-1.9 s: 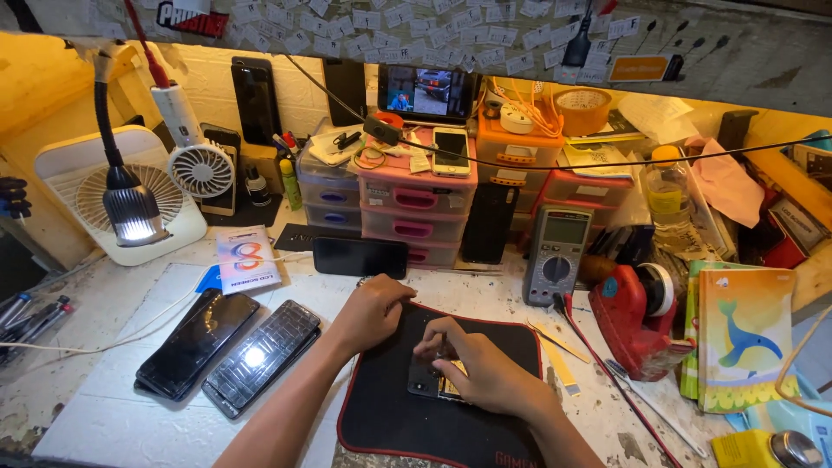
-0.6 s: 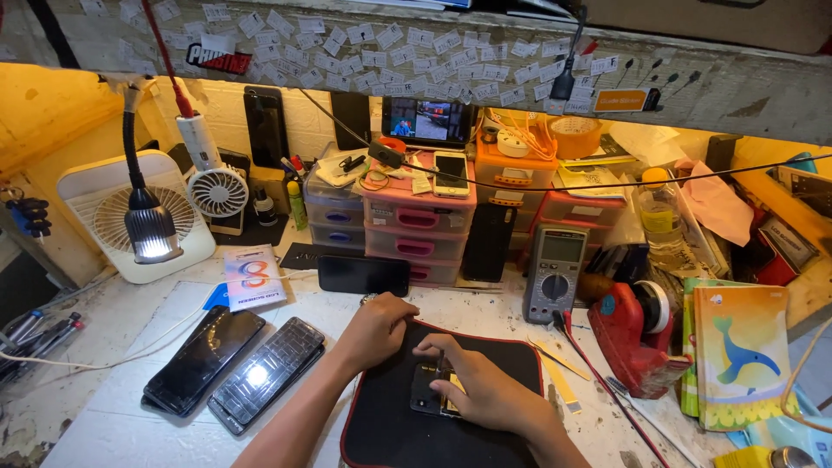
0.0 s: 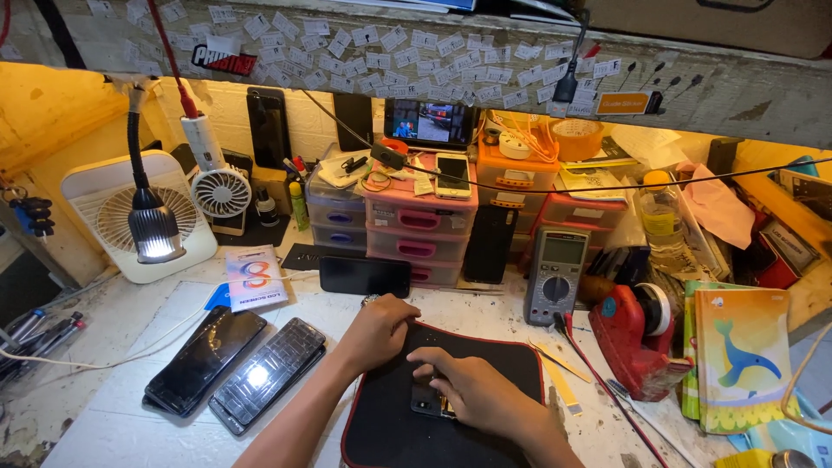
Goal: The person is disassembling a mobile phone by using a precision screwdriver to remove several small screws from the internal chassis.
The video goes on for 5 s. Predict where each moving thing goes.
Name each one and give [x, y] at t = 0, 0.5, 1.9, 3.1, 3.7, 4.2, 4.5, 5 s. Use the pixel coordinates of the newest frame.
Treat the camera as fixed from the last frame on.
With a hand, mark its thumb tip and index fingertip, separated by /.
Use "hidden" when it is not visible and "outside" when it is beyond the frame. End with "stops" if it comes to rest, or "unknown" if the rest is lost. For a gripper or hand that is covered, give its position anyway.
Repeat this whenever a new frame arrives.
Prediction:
silver precision screwdriver: [434, 374] [441, 372] [439, 369] [461, 337] [437, 330] [440, 323] [437, 325] [449, 324]
left hand: [402, 322]/[419, 314] [402, 323]/[419, 314] [399, 317]/[416, 310] [391, 310]/[408, 303] [391, 305]/[403, 318] [400, 310]/[409, 310] [399, 310]/[406, 309] [419, 334]/[423, 330]
right hand: [435, 386]/[414, 359] [433, 391]/[423, 355] [430, 384]/[429, 353] [446, 359]/[456, 342] [428, 336]/[438, 329] [430, 331]/[441, 325] [427, 330]/[437, 324] [440, 330]/[453, 322]

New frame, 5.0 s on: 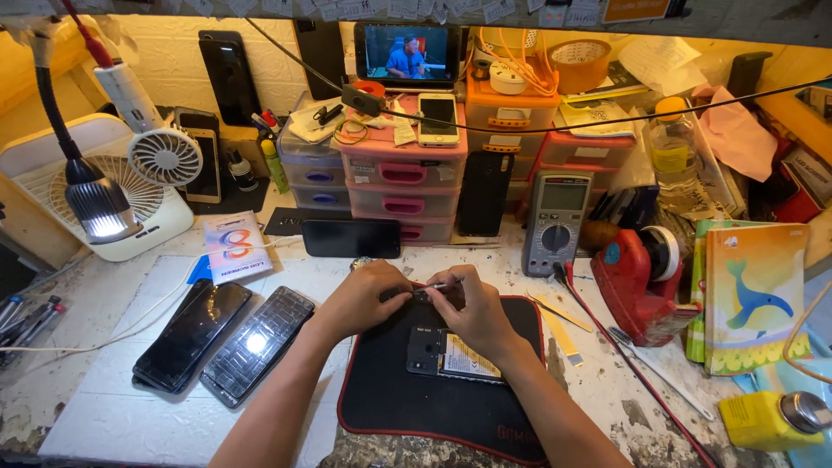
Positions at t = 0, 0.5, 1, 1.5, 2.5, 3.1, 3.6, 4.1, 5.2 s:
silver precision screwdriver: [439, 286] [461, 274] [461, 273] [462, 274] [463, 315] [437, 339] [433, 348] [428, 351] [433, 338]
left hand: [408, 298]/[413, 293] [414, 277]/[417, 278] [414, 272]/[417, 276] [417, 273]/[418, 277] [397, 285]/[419, 265] [394, 282]/[409, 280] [394, 283]/[406, 282] [395, 286]/[408, 279] [400, 291]/[412, 287]
right hand: [431, 293]/[443, 283] [452, 278]/[476, 265] [451, 279]/[475, 263] [451, 277]/[476, 263] [448, 316]/[455, 295] [428, 342]/[429, 334] [419, 354]/[425, 338] [411, 373]/[426, 344] [421, 360]/[426, 334]

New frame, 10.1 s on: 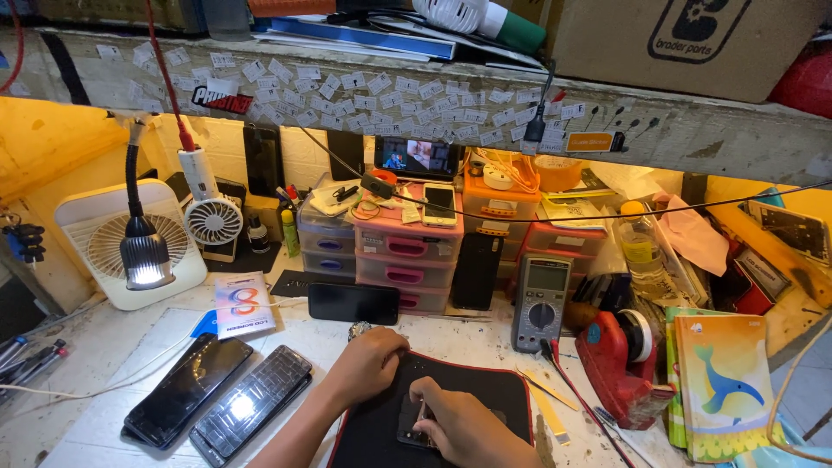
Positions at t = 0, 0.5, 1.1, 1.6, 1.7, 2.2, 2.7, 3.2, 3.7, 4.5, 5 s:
silver precision screwdriver: [421, 412] [442, 360] [434, 349] [448, 310] [451, 317] [443, 331] [433, 336] [427, 336] [431, 336] stops
left hand: [395, 353]/[407, 351] [379, 338]/[390, 341] [372, 333]/[386, 347] [380, 335]/[390, 343] [378, 335]/[389, 343] [374, 337]/[389, 348] [373, 334]/[389, 346] [376, 333]/[390, 345] [394, 344]/[397, 339] [402, 359]/[404, 357] [399, 354]/[401, 354]
right hand: [419, 427]/[420, 403] [432, 375]/[440, 359] [429, 354]/[439, 345] [444, 313]/[465, 298] [448, 316]/[471, 303] [438, 333]/[456, 317] [426, 339]/[441, 325] [422, 339]/[435, 326] [423, 340]/[438, 328] [419, 348]/[430, 338] [421, 347]/[433, 336]

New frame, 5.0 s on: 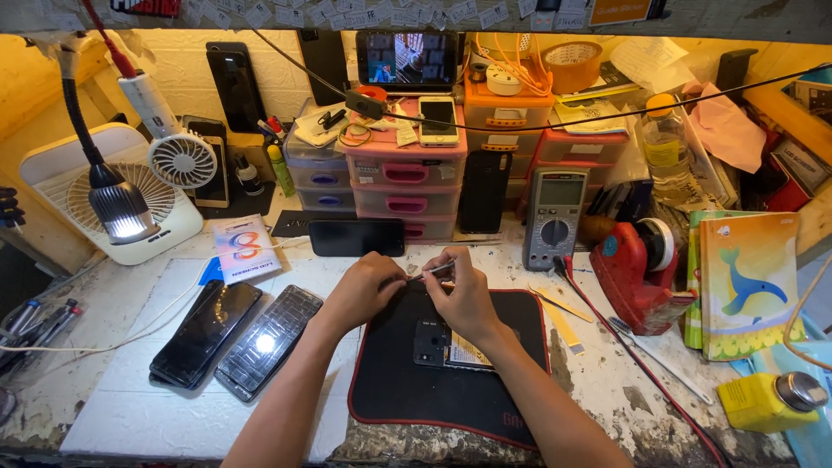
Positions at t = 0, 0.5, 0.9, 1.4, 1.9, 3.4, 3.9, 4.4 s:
silver precision screwdriver: [435, 269] [447, 260] stops
left hand: [403, 284]/[405, 283] [402, 266]/[404, 265] [403, 266]/[405, 265] [402, 265]/[405, 265] [407, 265]/[406, 264] [410, 268]/[411, 268] stops
right hand: [425, 275]/[436, 264] [437, 262]/[461, 254] [437, 262]/[463, 253] [439, 263]/[464, 250] [443, 258]/[468, 244] [444, 260]/[464, 241] stops

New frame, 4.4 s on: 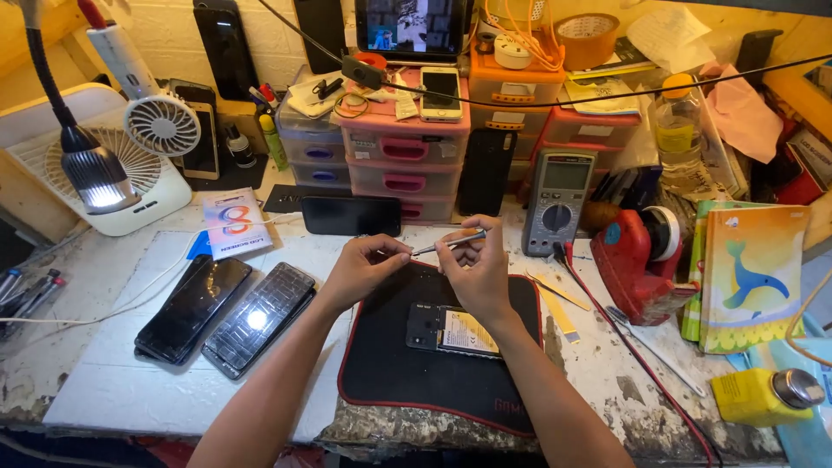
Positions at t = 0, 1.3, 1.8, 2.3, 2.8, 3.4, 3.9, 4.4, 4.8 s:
silver precision screwdriver: [451, 242] [449, 249] [450, 251] [441, 257] [439, 259] [437, 259] [437, 258] [439, 259] [445, 259]
left hand: [409, 256]/[410, 252] [410, 270]/[417, 263] [412, 270]/[416, 254] [380, 233]/[390, 230] [381, 236]/[392, 237] stops
right hand: [439, 244]/[463, 223] [430, 258]/[448, 232] [435, 260]/[454, 232] [428, 268]/[438, 242] [428, 268]/[436, 242] [426, 270]/[434, 243] [426, 270]/[432, 243] [427, 270]/[437, 242] [431, 265]/[443, 241]

